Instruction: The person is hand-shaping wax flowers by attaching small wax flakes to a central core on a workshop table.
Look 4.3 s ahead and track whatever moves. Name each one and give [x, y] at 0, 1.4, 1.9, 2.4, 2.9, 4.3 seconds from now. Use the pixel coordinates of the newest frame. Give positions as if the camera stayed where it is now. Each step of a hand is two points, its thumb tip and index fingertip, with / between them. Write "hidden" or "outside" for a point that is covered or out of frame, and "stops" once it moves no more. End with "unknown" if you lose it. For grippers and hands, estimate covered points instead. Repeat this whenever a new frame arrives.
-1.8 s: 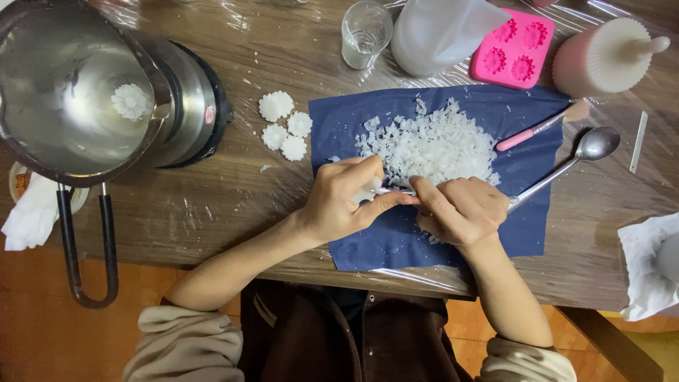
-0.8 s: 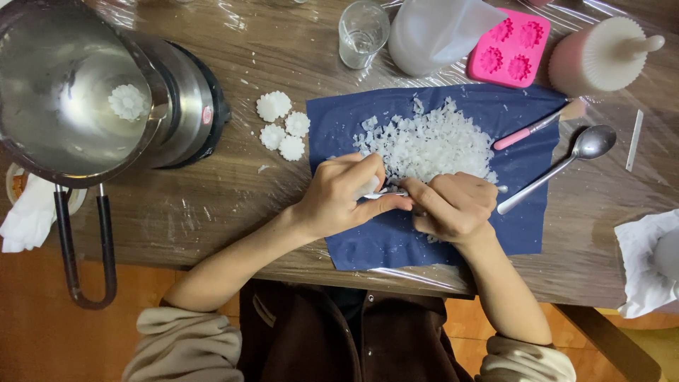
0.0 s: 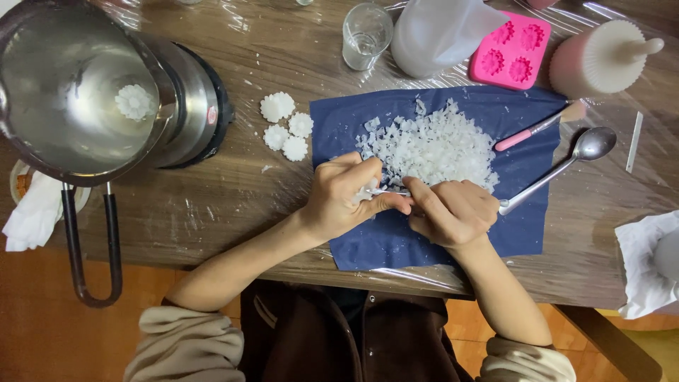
white wax chunk: [367, 189] [361, 182] [367, 178] [375, 172] [375, 180] [369, 175]
thin metal carving tool: [398, 192] [395, 180] [414, 164] [400, 185] stops
left hand: [410, 204]/[369, 191] [412, 190]/[359, 181] [413, 189]/[368, 181] [419, 200]/[381, 168] [414, 194]/[380, 180] [420, 208]/[373, 178]
right hand: [414, 192]/[411, 187] [423, 181]/[414, 179] [428, 166]/[428, 157] [411, 191]/[414, 188] [414, 186]/[416, 186] [407, 190]/[411, 184]

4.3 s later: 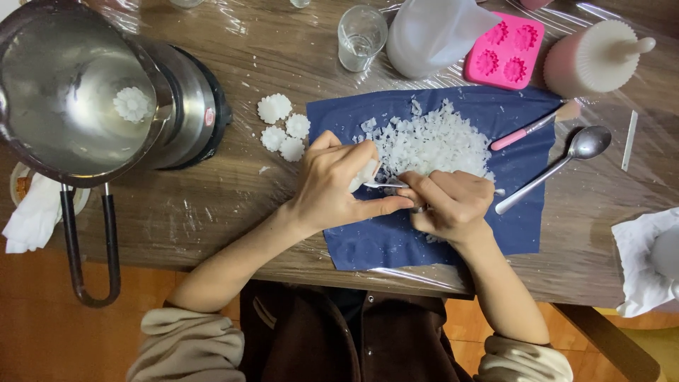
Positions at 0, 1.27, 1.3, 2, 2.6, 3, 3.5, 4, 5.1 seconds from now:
white wax chunk: [364, 175] [364, 172] [363, 170] [374, 165] [373, 166] [377, 170] [377, 171] [374, 171] [391, 160]
thin metal carving tool: [395, 186] [409, 165] [409, 165] [413, 167] [407, 185] [413, 162] [412, 168] [414, 168] [425, 194]
left hand: [414, 207]/[369, 178] [381, 189]/[378, 177] [377, 187]/[379, 176] [392, 164]/[391, 160] [383, 168]/[393, 155] [388, 167]/[391, 163] [396, 171]/[406, 155] [388, 165]/[394, 165] [395, 170]/[399, 153]
right hand: [402, 189]/[406, 184] [424, 170]/[422, 165] [423, 170]/[422, 166] [423, 168]/[422, 161] [417, 184]/[414, 171] [430, 163]/[426, 154] [429, 165]/[421, 157] [443, 163]/[427, 158] [420, 158]/[426, 143]

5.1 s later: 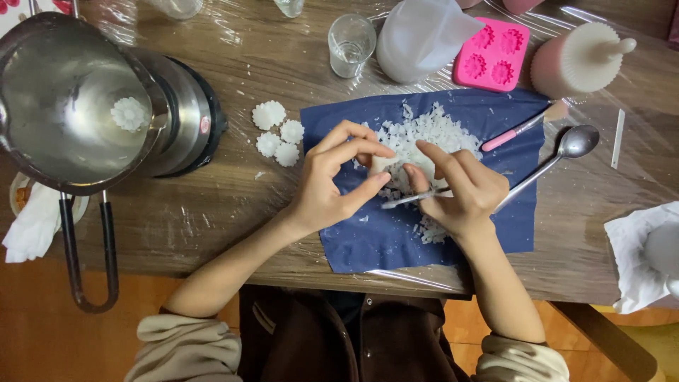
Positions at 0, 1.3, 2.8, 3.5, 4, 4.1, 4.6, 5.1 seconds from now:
white wax chunk: [383, 163] [369, 159] [371, 178] [367, 189] [365, 194] [364, 194] [365, 169] [367, 177]
thin metal carving tool: [418, 196] [398, 174] [388, 191] [387, 196] [384, 194] [384, 193] [388, 185] [385, 186]
left hand: [388, 174]/[391, 157] [375, 168]/[390, 149] [397, 192]/[387, 175] [396, 197]/[385, 188] [394, 192]/[385, 190] [391, 189]/[383, 190] [401, 196]/[384, 165] [395, 188]/[383, 170]
right hand: [412, 162]/[418, 146] [406, 176]/[402, 174] [400, 195]/[392, 185] [398, 198]/[394, 191] [395, 196]/[392, 191] [396, 193]/[392, 188] stops

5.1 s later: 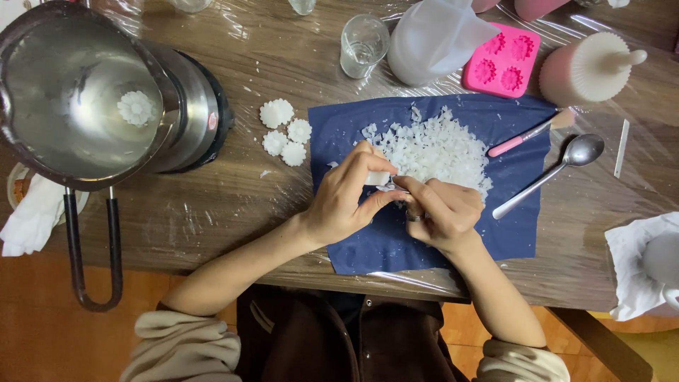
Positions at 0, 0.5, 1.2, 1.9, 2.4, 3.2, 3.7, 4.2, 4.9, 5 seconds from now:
white wax chunk: [377, 178] [374, 186] [374, 171] [372, 181] [371, 187] [374, 177] [370, 188] [370, 193] [359, 177] [352, 172]
left hand: [404, 190]/[393, 172] [402, 194]/[387, 184] [409, 194]/[386, 166] [400, 191]/[384, 173] [397, 191]/[380, 181] [401, 190]/[389, 170] [394, 193]/[380, 185] [395, 191]/[378, 189] [396, 171]/[379, 187] [393, 169]/[377, 182]
right hand: [407, 193]/[400, 186] [405, 197]/[401, 190] [408, 192]/[401, 185] [401, 194]/[399, 188] [399, 194]/[395, 190] [399, 194]/[394, 189] [402, 197]/[395, 192] [401, 195]/[395, 191] [413, 183]/[407, 179] [421, 188]/[411, 178]

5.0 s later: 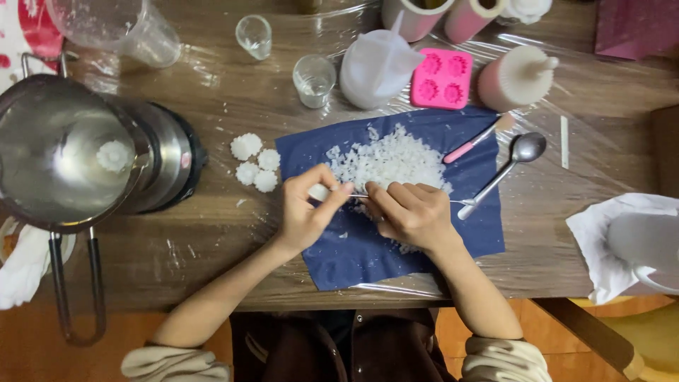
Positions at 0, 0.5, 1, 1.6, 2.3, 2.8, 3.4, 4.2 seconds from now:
white wax chunk: [319, 192] [336, 196] [343, 197] [345, 181] [335, 192] [335, 201] stops
thin metal carving tool: [361, 195] hidden hidden hidden [361, 200] [356, 209] stops
left hand: [355, 185]/[343, 199] [368, 193]/[350, 201] [370, 193]/[354, 203] [354, 183]/[361, 174] [361, 213]/[347, 197] [362, 210]/[342, 202] [363, 215]/[342, 208] [364, 211]/[340, 208]
right hand: [381, 200]/[372, 192] outside/[596, 353] [619, 322]/[591, 309] [560, 243]/[545, 255] [368, 202]/[363, 197] [365, 218]/[359, 208] [367, 220]/[362, 217] [364, 214]/[367, 221]

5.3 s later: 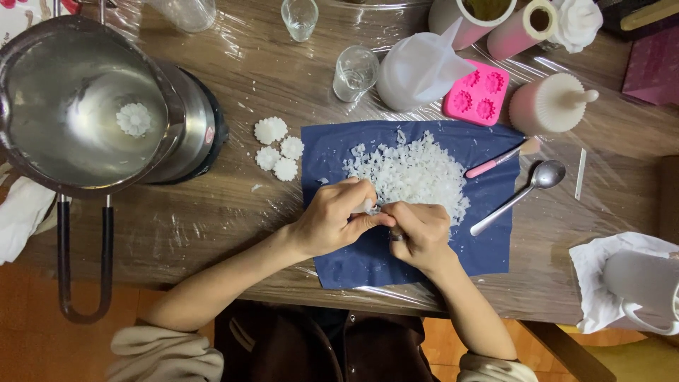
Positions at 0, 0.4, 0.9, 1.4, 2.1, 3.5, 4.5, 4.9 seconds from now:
left hand: [395, 217]/[369, 209] [394, 214]/[363, 218] [389, 211]/[370, 205] [393, 220]/[370, 212] [389, 215]/[371, 206] [392, 213]/[368, 215] [393, 210]/[374, 198] [391, 208]/[376, 192]

